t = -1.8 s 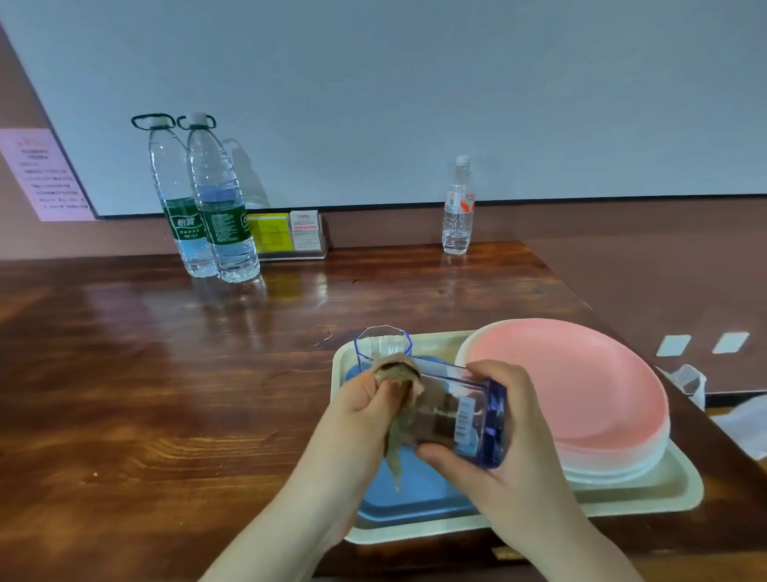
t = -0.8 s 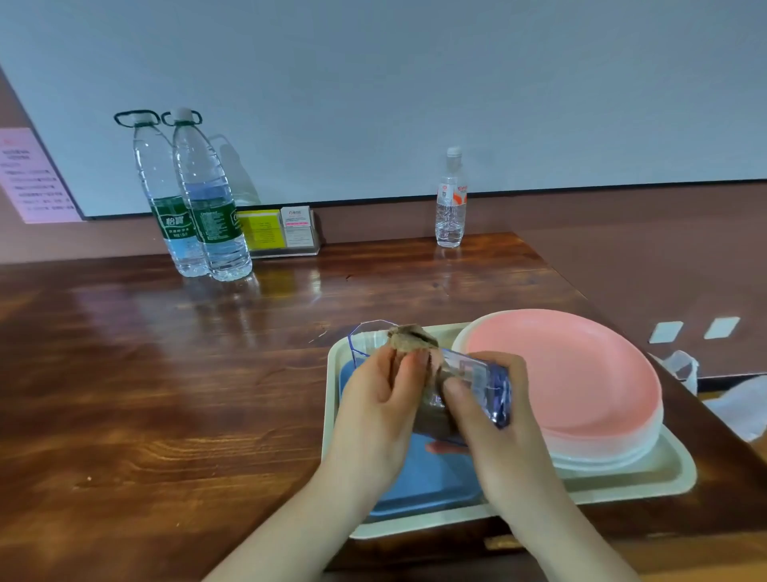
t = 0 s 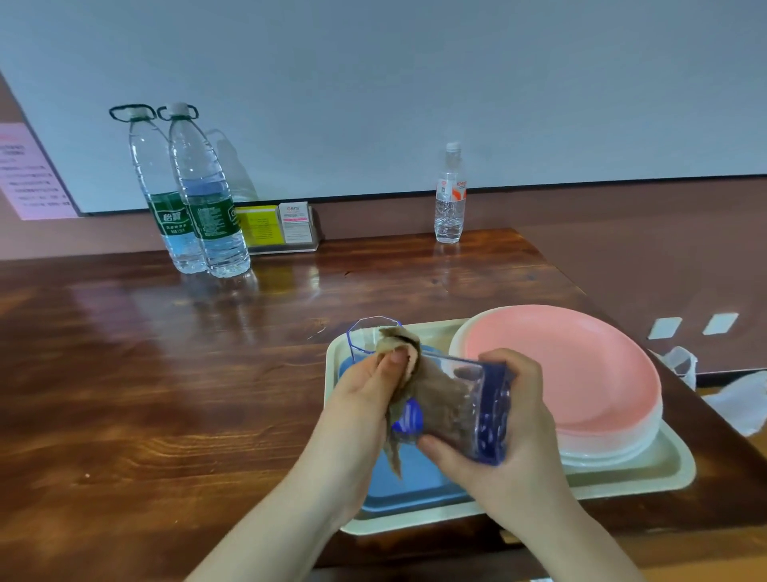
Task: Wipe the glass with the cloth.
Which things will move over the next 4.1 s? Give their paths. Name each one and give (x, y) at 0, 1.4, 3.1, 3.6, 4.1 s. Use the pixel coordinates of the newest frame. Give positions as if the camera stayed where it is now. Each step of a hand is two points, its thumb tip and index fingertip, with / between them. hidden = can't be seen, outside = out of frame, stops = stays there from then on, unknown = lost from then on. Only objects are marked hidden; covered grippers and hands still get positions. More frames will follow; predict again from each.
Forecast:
clear blue-tinted faceted glass: (453, 406) (443, 395) (451, 404) (464, 379) (475, 357)
brown and green cloth: (413, 394) (397, 389) (405, 403) (402, 379) (398, 355)
left hand: (414, 346)/(441, 367) (396, 353)/(437, 372) (405, 349)/(443, 392) unknown
right hand: (412, 449)/(474, 355) (413, 446)/(454, 338) (467, 350)/(418, 416) unknown

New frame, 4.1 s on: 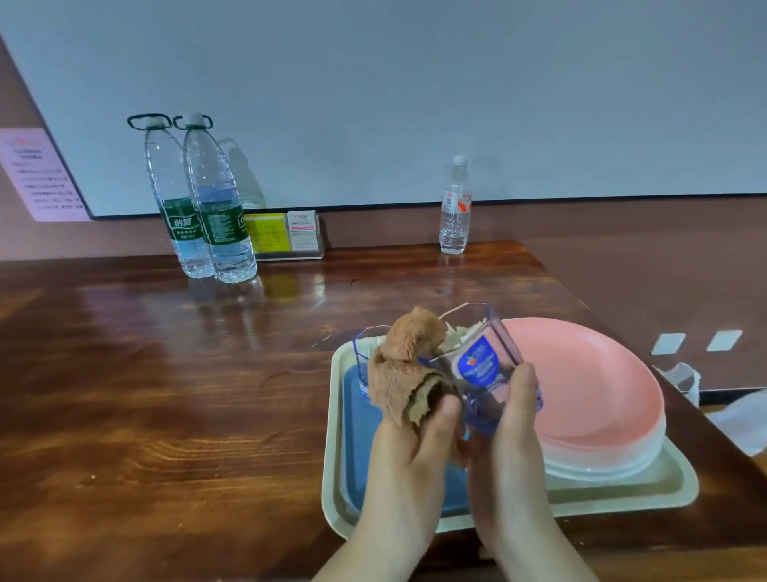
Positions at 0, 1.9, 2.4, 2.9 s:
clear blue-tinted faceted glass: (482, 370) hidden (409, 424) (402, 440)
brown and green cloth: (407, 366) hidden (426, 386) (420, 393)

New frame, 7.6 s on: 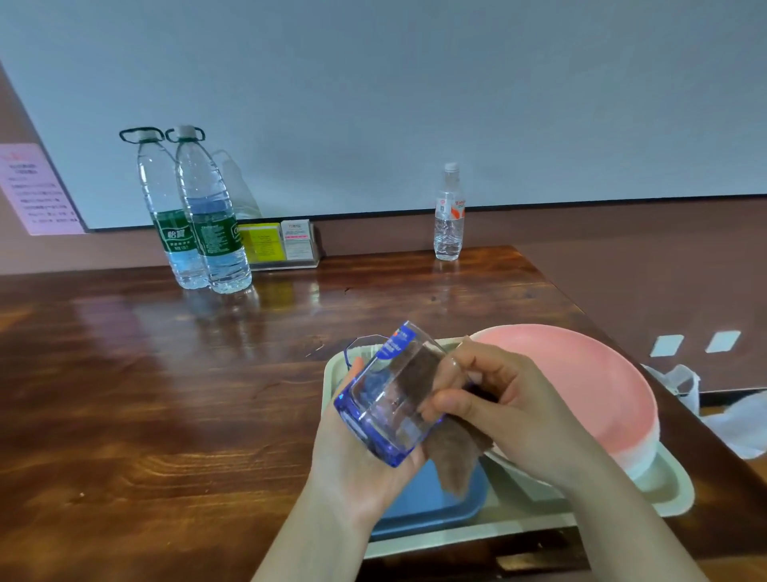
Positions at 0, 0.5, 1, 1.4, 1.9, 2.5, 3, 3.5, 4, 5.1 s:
clear blue-tinted faceted glass: (398, 392) (430, 389) (432, 379) (427, 363) (451, 383) (455, 375) (441, 366) (428, 364) (421, 359) (389, 446)
brown and green cloth: hidden (397, 367) (387, 352) (394, 347) (435, 360) (437, 359) (405, 358) (381, 355) (363, 413) (287, 477)
right hand: (430, 406)/(442, 405) (451, 379)/(454, 391) (455, 357)/(406, 352) (468, 341)/(443, 362) (447, 357)/(439, 370) (481, 347)/(453, 353) (457, 356)/(438, 377) (468, 354)/(435, 366) (413, 376)/(398, 386) (350, 450)/(367, 402)

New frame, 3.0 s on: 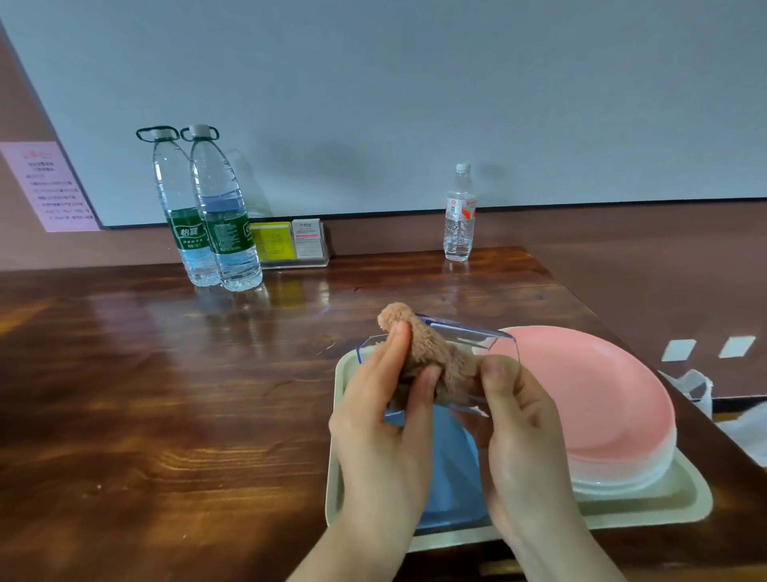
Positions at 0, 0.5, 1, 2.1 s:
clear blue-tinted faceted glass: (460, 366) (449, 363) (437, 359) (404, 446)
brown and green cloth: (424, 358) (398, 354) (379, 412) (299, 475)
left hand: (427, 365)/(408, 313) (393, 342)/(412, 312) (361, 367)/(400, 371) (320, 412)/(297, 373)
right hand: (476, 356)/(457, 378) (489, 355)/(455, 366) (430, 376)/(414, 385) (366, 449)/(381, 401)

